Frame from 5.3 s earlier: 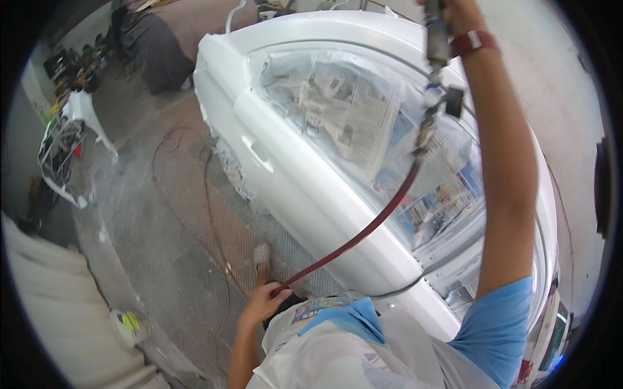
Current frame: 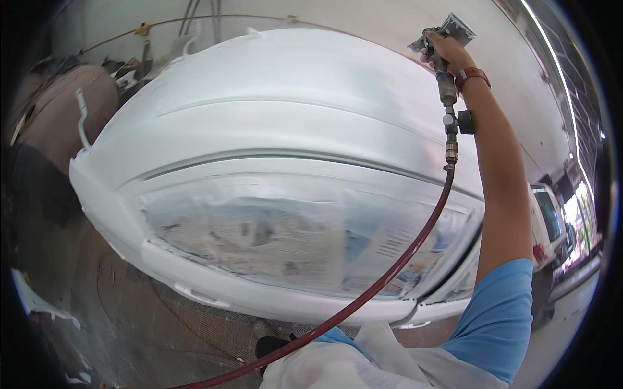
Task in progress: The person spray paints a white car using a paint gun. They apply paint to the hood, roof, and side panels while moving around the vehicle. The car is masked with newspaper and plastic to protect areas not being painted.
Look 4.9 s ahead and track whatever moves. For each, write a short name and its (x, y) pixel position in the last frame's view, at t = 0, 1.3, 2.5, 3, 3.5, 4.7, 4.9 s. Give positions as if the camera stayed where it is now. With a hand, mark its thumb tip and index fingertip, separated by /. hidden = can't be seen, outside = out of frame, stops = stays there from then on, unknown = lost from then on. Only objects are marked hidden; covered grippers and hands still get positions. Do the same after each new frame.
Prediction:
metal paint spray gun with cup: (438, 43) (542, 174) (199, 38) (445, 60) (545, 167) (451, 67) (303, 25)
red air hose: (355, 306) (510, 298) (209, 336) (317, 370) (462, 334) (317, 388) (262, 378)
right hand: (426, 32)/(425, 43) (535, 167)/(531, 175) (175, 20)/(178, 32) (430, 43)/(426, 56) (542, 154)/(536, 161) (434, 53)/(427, 66) (273, 4)/(280, 21)

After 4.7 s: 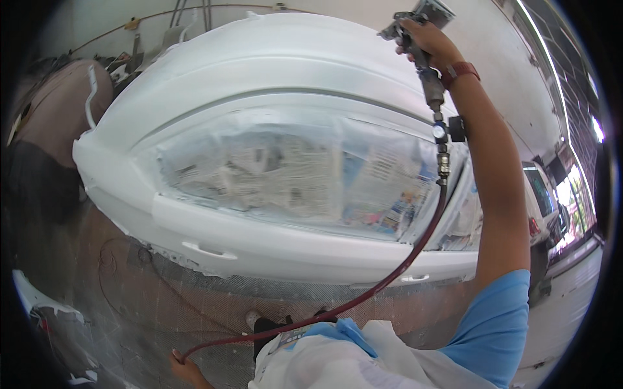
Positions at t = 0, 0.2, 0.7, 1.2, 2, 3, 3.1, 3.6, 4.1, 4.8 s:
metal paint spray gun with cup: (415, 29) (303, 3) (199, 33) (487, 87) (547, 193) (204, 70) (142, 100) (114, 248) (71, 164) (86, 113)
red air hose: (331, 313) (275, 304) (271, 334) (377, 332) (446, 308) (258, 382) (229, 383) (131, 359) (79, 295) (52, 238)
left hand: (173, 351)/(176, 356) (174, 365)/(172, 365) (181, 370)/(182, 375) (204, 338)/(205, 343) (277, 344)/(270, 350) outside outside outside (127, 376)/(134, 379) (61, 301)/(65, 301)
right hand: (400, 20)/(397, 31) outside/(285, 1) (179, 19)/(189, 32) (480, 78)/(474, 84) (539, 188)/(535, 195) (178, 69)/(191, 85) (116, 100)/(130, 109) (106, 258)/(113, 236) (68, 166)/(74, 174) (80, 111)/(92, 114)

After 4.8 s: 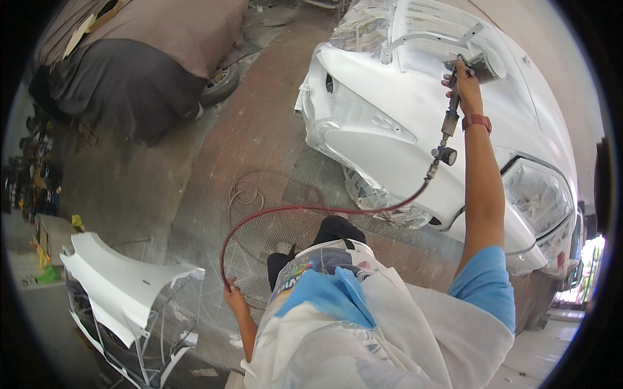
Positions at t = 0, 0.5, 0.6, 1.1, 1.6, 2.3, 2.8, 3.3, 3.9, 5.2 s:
metal paint spray gun with cup: (464, 70) (469, 66) (469, 53) (442, 15) (443, 9) (471, 57) (505, 59) (441, 15) (425, 8) outside
red air hose: (297, 207) (371, 210) (401, 192) (462, 108) (480, 100) (463, 222) (364, 264) (266, 126) (252, 33) outside
left hand: (229, 281)/(234, 278) (150, 268)/(150, 262) (144, 268)/(143, 260) (143, 343)/(128, 314) outside/(137, 372) (119, 314)/(120, 293) (153, 289)/(164, 285) (134, 244)/(146, 243) (125, 120)/(133, 130) outside
right hand: (458, 60)/(451, 66) (469, 55)/(458, 62) (467, 46)/(458, 51) (437, 8)/(433, 13) (439, 1)/(434, 9) (472, 49)/(463, 54) (507, 41)/(492, 43) outside outside/(421, 1) outside

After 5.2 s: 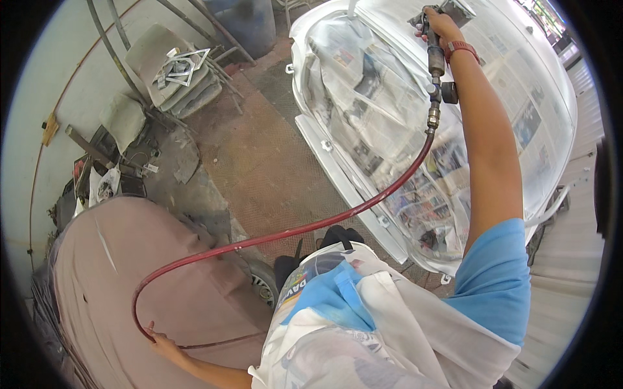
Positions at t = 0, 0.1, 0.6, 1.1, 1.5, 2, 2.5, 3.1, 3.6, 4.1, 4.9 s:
metal paint spray gun with cup: (433, 23) (416, 10) outside outside outside (274, 27) (262, 92) (259, 30) (260, 24) (310, 1) outside
red air hose: (268, 238) (246, 208) (169, 107) (163, 61) (187, 67) (191, 98) (193, 73) (188, 58) (200, 26) outside outside
left hand: (144, 327)/(151, 322) (127, 311)/(134, 307) (85, 185)/(85, 184) (90, 89)/(93, 90) (146, 70)/(149, 73) (173, 108)/(172, 115) (161, 96)/(163, 104) (163, 85)/(166, 89) (180, 44)/(184, 49) (220, 0)/(223, 7) outside
right hand: (422, 7)/(417, 19) outside/(401, 7) outside outside outside/(317, 7) (265, 26)/(273, 40) (258, 80)/(270, 88) (249, 33)/(264, 31) (253, 21)/(271, 18) outside/(316, 1) outside

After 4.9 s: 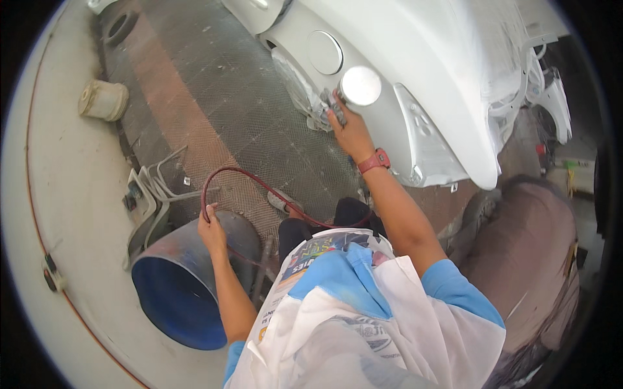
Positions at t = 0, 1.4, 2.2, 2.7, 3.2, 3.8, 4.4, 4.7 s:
metal paint spray gun with cup: (343, 99) (338, 158) (289, 86) (301, 80) (297, 105) (317, 112) (388, 167) (387, 162)
red air hose: (255, 178) (298, 108) hidden hidden hidden (207, 135) (231, 163) (229, 176)
round white fuel door: (325, 53) (326, 49) (280, 34) (280, 34) (281, 35) (285, 38) (305, 49) (312, 52)
left hand: (209, 207)/(215, 208) (316, 77)/(336, 70) (233, 56)/(262, 48) (233, 53)/(262, 45) (238, 64)/(259, 45) (253, 80)/(264, 58) (294, 98)/(298, 75) (299, 99)/(314, 73)
right hand: (329, 111)/(335, 93) (314, 156)/(351, 149) (277, 80)/(297, 78) (292, 74)/(308, 72) (289, 91)/(304, 98) (308, 98)/(319, 103) (386, 162)/(374, 146) (384, 158)/(371, 143)

